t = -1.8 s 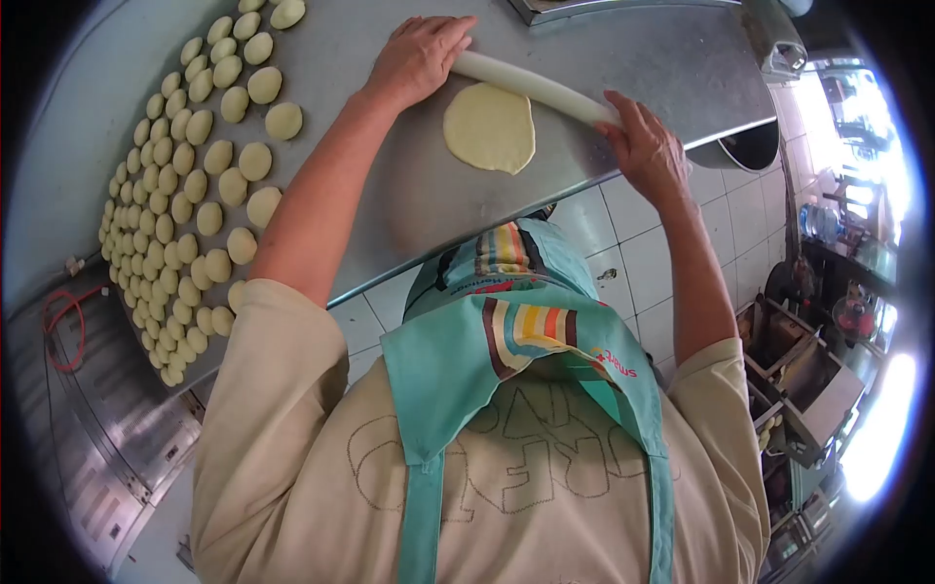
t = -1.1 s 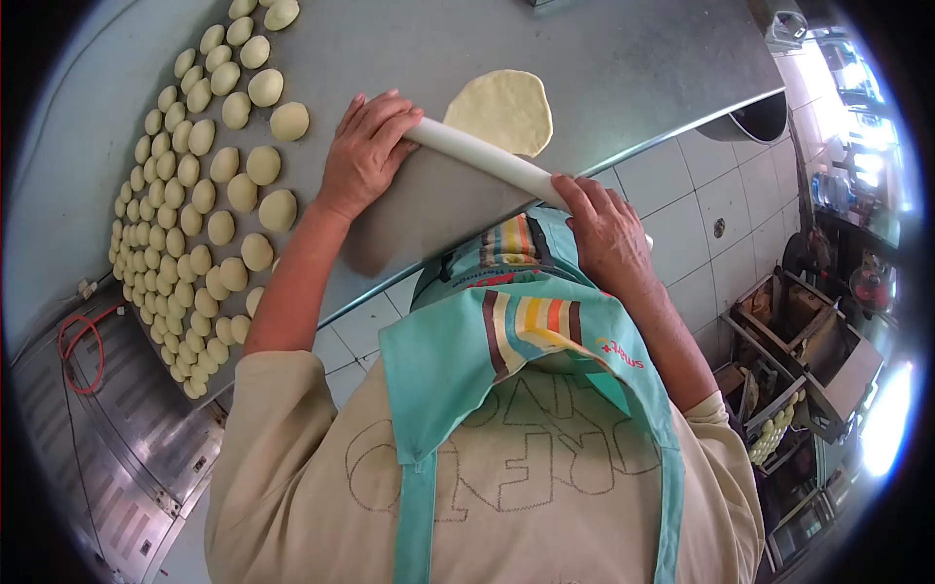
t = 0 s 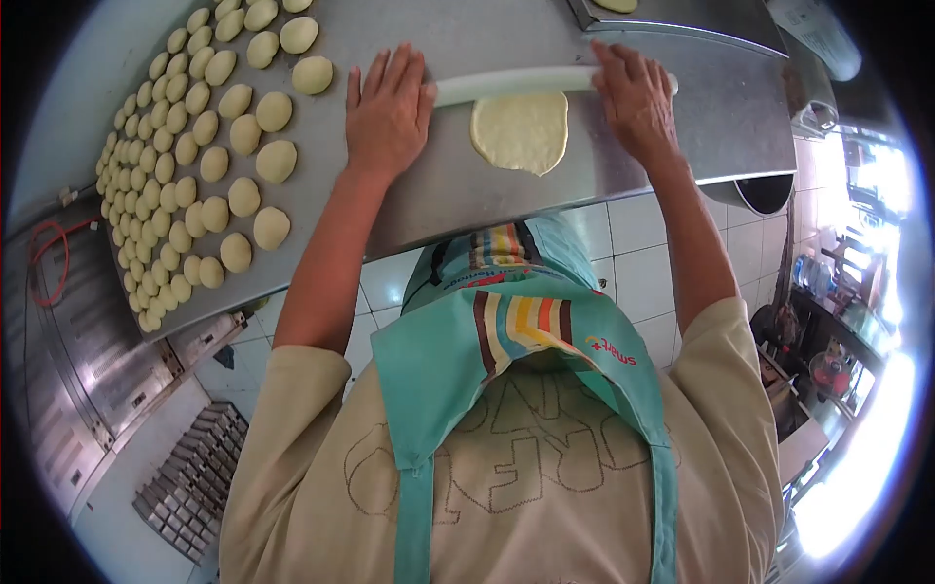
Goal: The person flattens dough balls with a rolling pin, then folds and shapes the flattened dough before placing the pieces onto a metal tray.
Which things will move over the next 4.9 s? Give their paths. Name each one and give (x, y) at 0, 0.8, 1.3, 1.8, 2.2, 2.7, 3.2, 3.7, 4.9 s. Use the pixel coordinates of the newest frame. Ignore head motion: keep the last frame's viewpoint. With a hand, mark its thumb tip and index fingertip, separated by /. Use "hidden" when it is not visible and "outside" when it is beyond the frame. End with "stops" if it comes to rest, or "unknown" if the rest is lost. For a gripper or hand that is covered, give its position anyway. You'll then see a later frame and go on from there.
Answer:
white rolling pin: (519, 79) (524, 39) stops
pale dough piece: (520, 130) (527, 129) (523, 134) (542, 130) outside outside outside stops
left hand: (427, 86)/(416, 55) (510, 104)/(509, 81) (506, 114)/(505, 93) (526, 109)/(524, 95) outside outside outside outside (690, 15)/outside
right hand: (596, 80)/(593, 49) (547, 118)/(557, 98) (544, 121)/(555, 105) (577, 122)/(573, 109) (736, 5)/outside outside outside outside (700, 6)/outside

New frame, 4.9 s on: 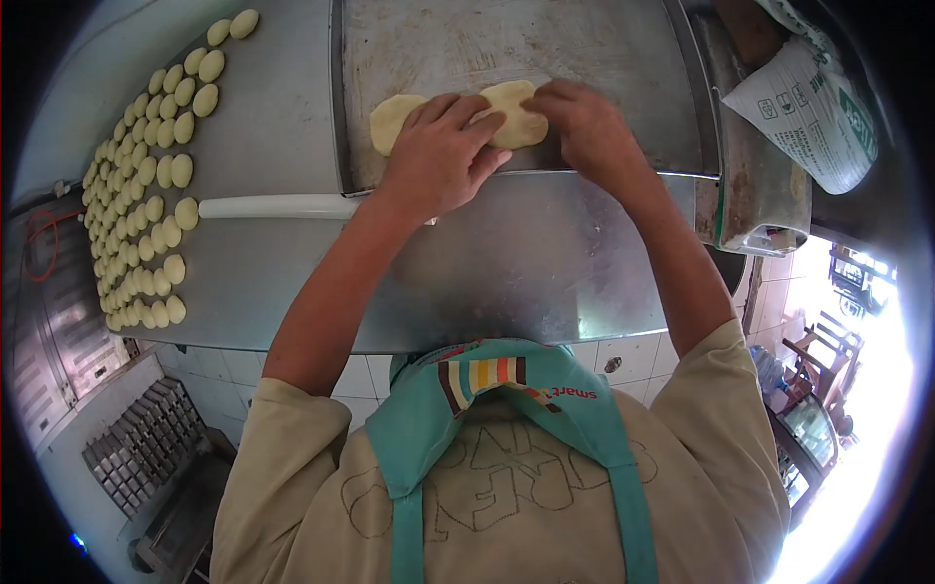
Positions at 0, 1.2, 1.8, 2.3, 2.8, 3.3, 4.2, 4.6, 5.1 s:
left hand: (504, 154)/(497, 124) (498, 173)/(481, 133) (501, 160)/(475, 125) (502, 175)/(485, 137) (511, 167)/(497, 135) (502, 144)/(494, 112) (443, 145)/(464, 119) (452, 152)/(474, 126) (422, 167)/(450, 133)
right hand: (550, 124)/(529, 108) (543, 148)/(520, 140) (501, 101)/(481, 93) (557, 142)/(528, 131) (571, 117)/(543, 106) (561, 99)/(532, 83) (517, 136)/(487, 129) (547, 119)/(508, 107) (570, 118)/(540, 106)

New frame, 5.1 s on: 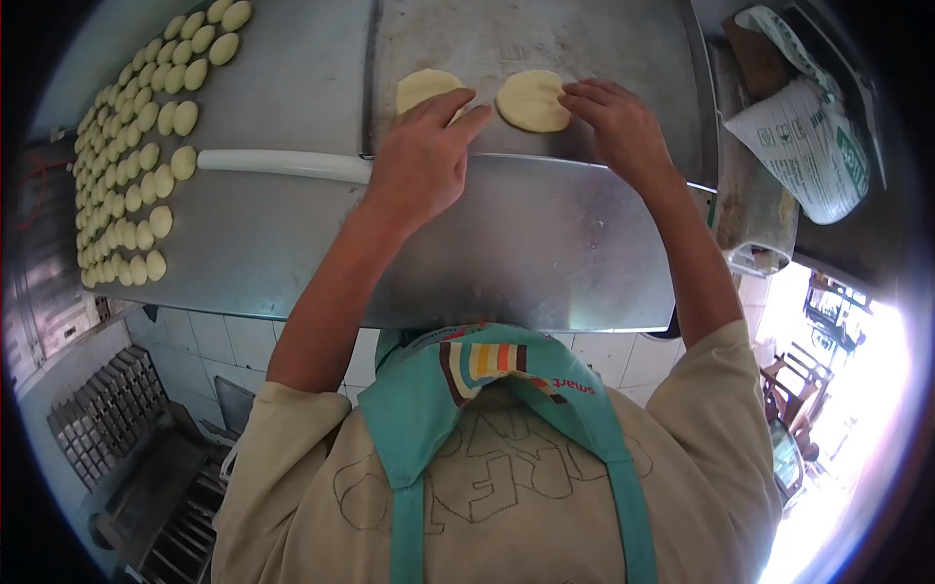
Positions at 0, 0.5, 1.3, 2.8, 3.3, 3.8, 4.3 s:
white rolling pin: (313, 165) (313, 165) (329, 189) (274, 202) (268, 250) (305, 159) (284, 177)
pale dough piece: (161, 220) (161, 220) (161, 220) (215, 253) (215, 253) (215, 253) (234, 261)
left hand: (451, 136)/(485, 107) (257, 244)/(242, 215) (172, 228)/(158, 209) (223, 182)/(199, 143) (217, 260)/(207, 226) (235, 207)/(221, 181) (256, 226)/(254, 211)
right hand: (593, 115)/(566, 100) (547, 140)/(521, 130) (334, 216)/(316, 176) (334, 193)/(333, 145) (362, 265)/(341, 230) (358, 216)/(355, 182) (259, 232)/(257, 207)

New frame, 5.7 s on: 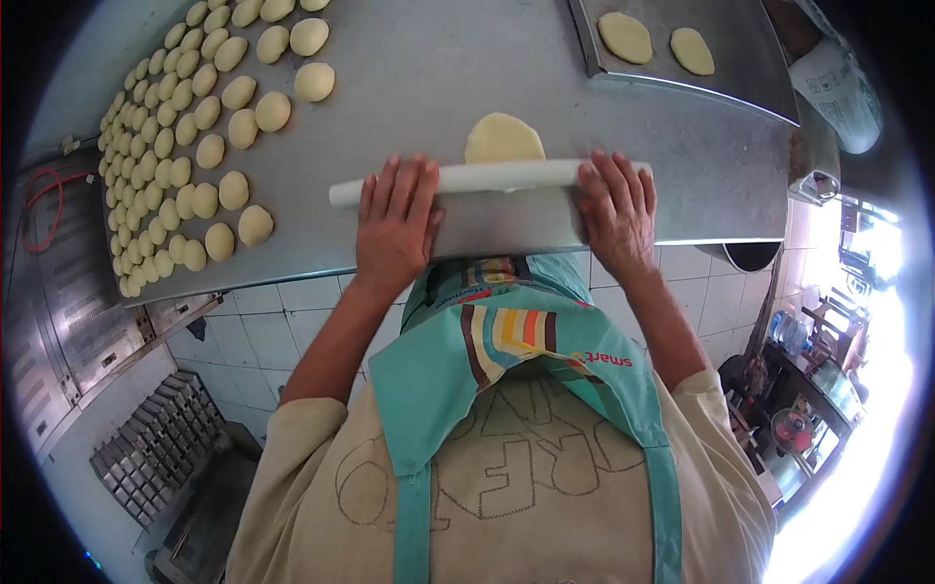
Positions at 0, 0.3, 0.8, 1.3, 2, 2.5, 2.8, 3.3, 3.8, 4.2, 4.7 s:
white rolling pin: (494, 175) (484, 173) (499, 91) (512, 197) (535, 86) (520, 191) (542, 212) (531, 209) (486, 189) (488, 171) (498, 101)
left hand: (435, 211)/(431, 166) (422, 198)/(421, 158) (432, 68)/(416, 50) (442, 223)/(440, 186) (448, 63)/(442, 21) (505, 138)/(542, 94) (588, 137)/(623, 109) (572, 134)/(607, 95) (422, 157)/(429, 108) (408, 202)/(403, 170) (407, 91)/(397, 62)
right hand: (586, 201)/(583, 168) (599, 189)/(595, 158) (580, 117)/(586, 81) (600, 205)/(603, 178) (609, 153)/(623, 117) (528, 300)/(552, 272) (537, 291)/(564, 263) (509, 299)/(551, 258) (561, 281)/(562, 224) (582, 200)/(569, 166) (583, 112)/(593, 81)

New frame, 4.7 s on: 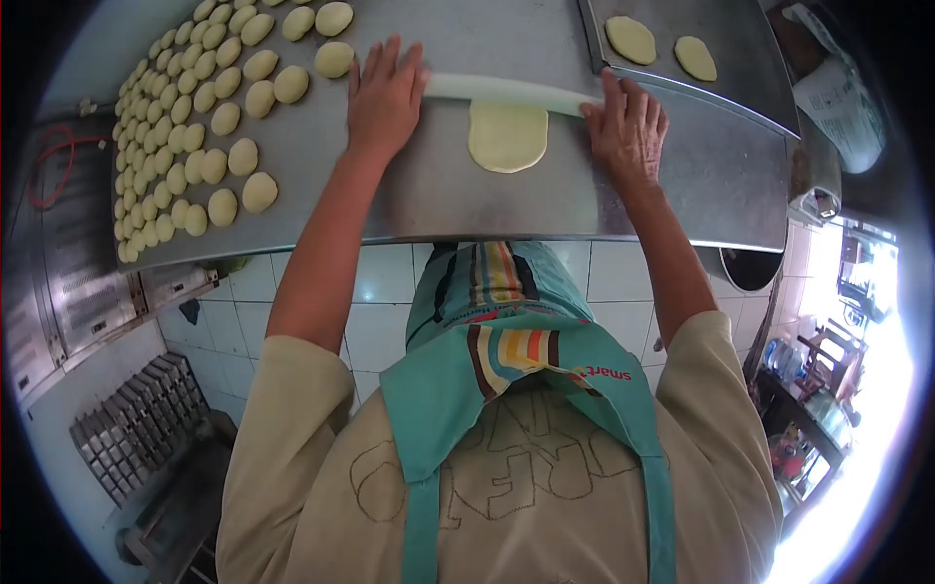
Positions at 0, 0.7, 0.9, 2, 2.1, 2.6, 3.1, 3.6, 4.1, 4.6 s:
white rolling pin: (507, 91) (531, 68) stops
pale dough piece: (507, 133) (500, 131) (499, 133) (773, 105) (789, 103) (766, 94) (759, 91) stops
left hand: (422, 72)/(415, 45) (499, 117)/(488, 93) (493, 116)/(493, 92) (784, 97)/(778, 81) (794, 91)/(789, 79) (773, 82)/(766, 74) (766, 75)/(758, 60) (773, 119)/(759, 108) (766, 104)/(761, 86) (772, 116)/(762, 96)
right hand: (587, 104)/(598, 74) (522, 130)/(531, 104) (516, 129)/(529, 112) (792, 116)/(789, 97) (809, 110)/(805, 97) (786, 95)/(782, 88) (784, 93)/(780, 86) (788, 125)/(779, 120) (776, 95)/(769, 84) (790, 120)/(783, 112)

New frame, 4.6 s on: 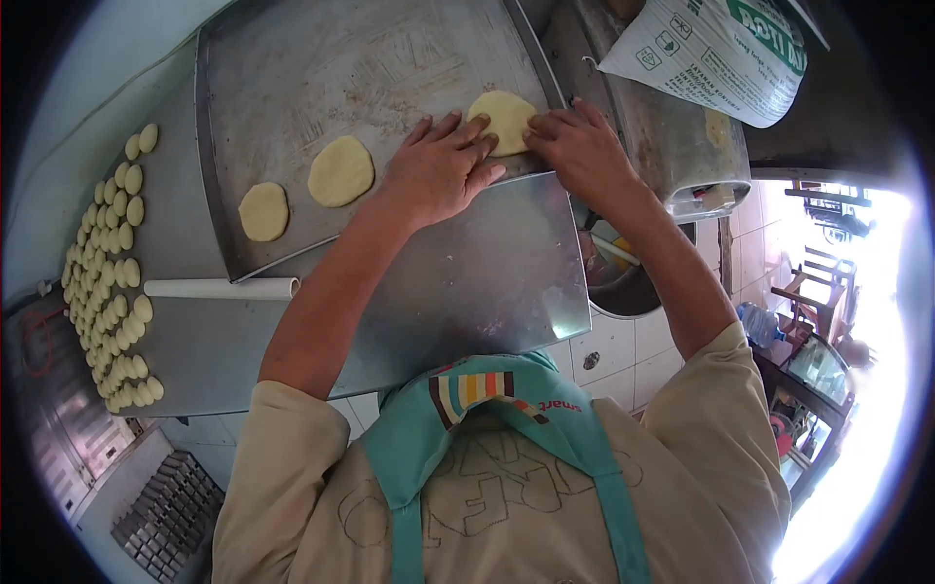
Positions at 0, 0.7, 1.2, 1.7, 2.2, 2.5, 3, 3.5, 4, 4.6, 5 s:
white rolling pin: (221, 289) (221, 289) (203, 283) (237, 295) (240, 328) (237, 349) (236, 333) (224, 355) (229, 315) (241, 340) (237, 322)
pale dough piece: (142, 308) (142, 308) (141, 314) (159, 334) (217, 357) stops
left hand: (495, 170)/(487, 135) (262, 316)/(227, 298) (154, 330)/(127, 327) (161, 347)/(147, 333) (195, 394)/(163, 380) (189, 384)/(175, 372) (192, 382)/(177, 365) (187, 396)/(170, 378) (178, 335)/(154, 312) (195, 376)/(174, 353) (186, 352)/(163, 328)
right hand: (553, 143)/(540, 134) (482, 168)/(436, 156) (229, 320)/(193, 309) (246, 348)/(217, 320) (251, 380)/(215, 358) (233, 390)/(201, 368) (253, 368)/(242, 356) (247, 374)/(220, 357) (234, 320)/(211, 285) (264, 354)/(242, 326) (256, 343)/(238, 313)

